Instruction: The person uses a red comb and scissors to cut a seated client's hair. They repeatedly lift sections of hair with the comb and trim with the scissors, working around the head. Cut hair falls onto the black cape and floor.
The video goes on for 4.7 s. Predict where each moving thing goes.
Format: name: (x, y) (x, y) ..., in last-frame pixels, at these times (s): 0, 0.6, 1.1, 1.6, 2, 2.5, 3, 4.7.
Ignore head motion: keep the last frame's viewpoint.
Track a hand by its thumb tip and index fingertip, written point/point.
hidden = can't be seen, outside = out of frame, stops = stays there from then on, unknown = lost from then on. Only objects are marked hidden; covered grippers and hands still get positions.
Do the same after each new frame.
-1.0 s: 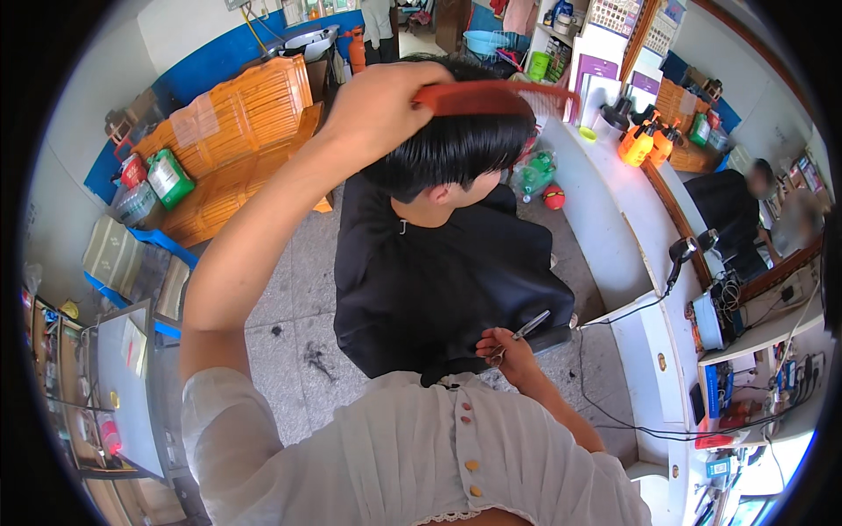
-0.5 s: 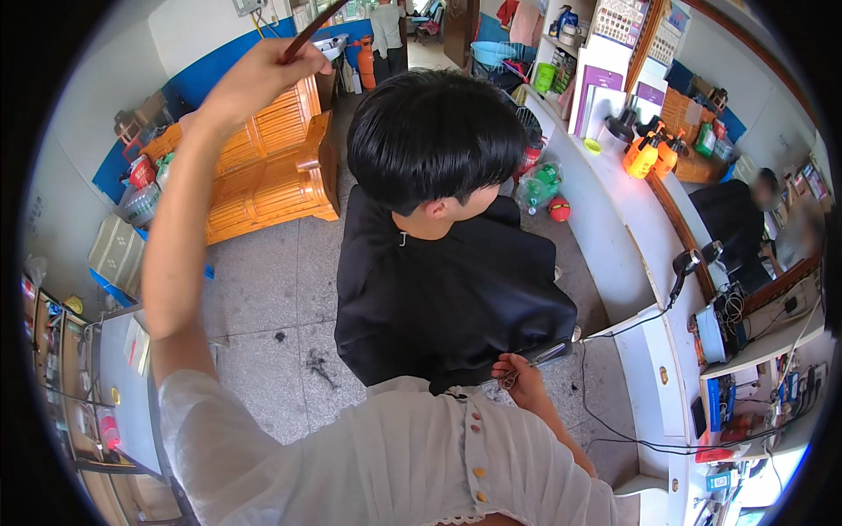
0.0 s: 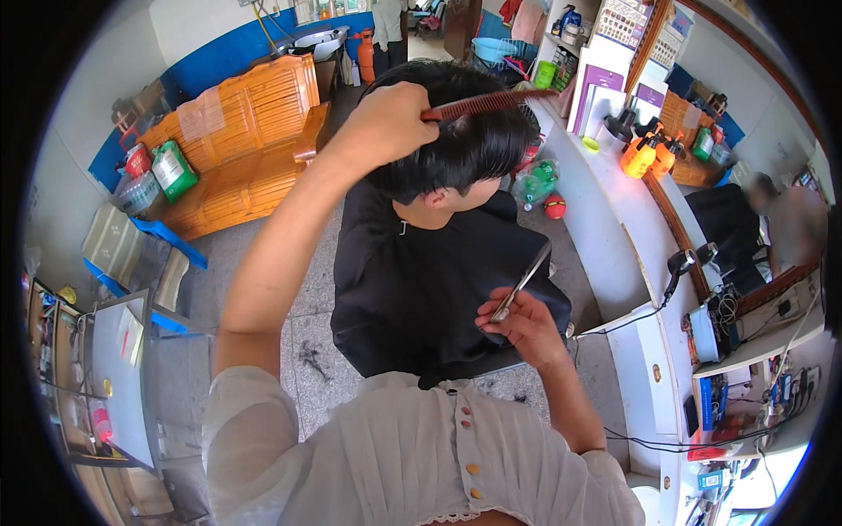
red comb: (484, 103) (415, 90) (409, 109) (438, 103) (409, 91) (393, 95) (381, 104) (371, 189)
silver hair scissors: (518, 285) (456, 183) (434, 212) (474, 245) (461, 200) (426, 231) (407, 214) (478, 400)
left hand: (433, 130)/(418, 114) (396, 141)/(393, 155) (391, 163)/(387, 175) (426, 133)/(389, 126) (400, 151)/(389, 154) (385, 155)/(378, 159) (381, 168)/(373, 171) (343, 187)/(363, 176)
right hand: (504, 311)/(494, 297) (474, 211)/(436, 208) (445, 248)/(421, 239) (474, 297)/(458, 279) (460, 246)/(448, 233) (437, 273)/(427, 266) (414, 257)/(406, 247) (453, 424)/(458, 406)

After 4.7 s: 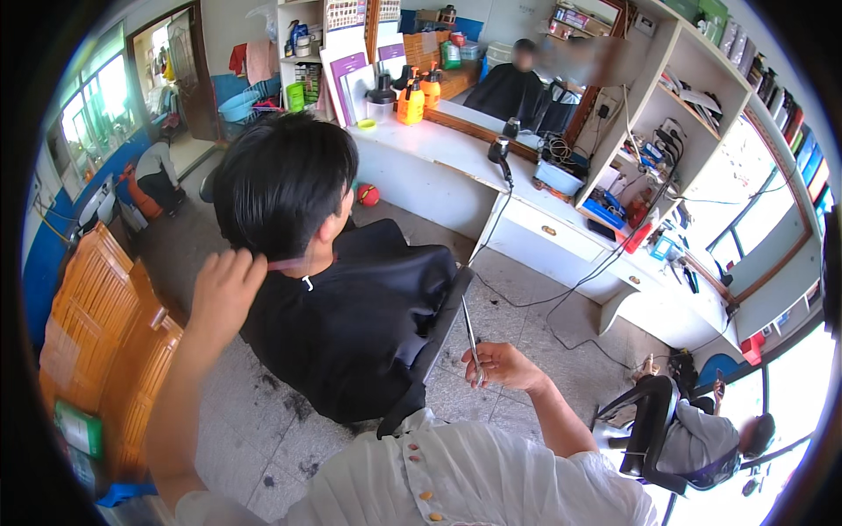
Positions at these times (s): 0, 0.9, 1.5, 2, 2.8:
red comb: (274, 266) (276, 241) (260, 216) (273, 240) (252, 223)
silver hair scissors: (472, 345) (505, 369) (409, 401) (343, 326) (289, 289)
left hand: (250, 282)/(259, 260) (239, 259)/(242, 248) (230, 244)/(230, 234) (234, 256)/(235, 246) (216, 246)/(219, 237)
right hand: (477, 374)/(465, 362) (490, 387)/(484, 381) (392, 414)/(395, 404) (311, 360)/(319, 337) (266, 328)/(269, 307)

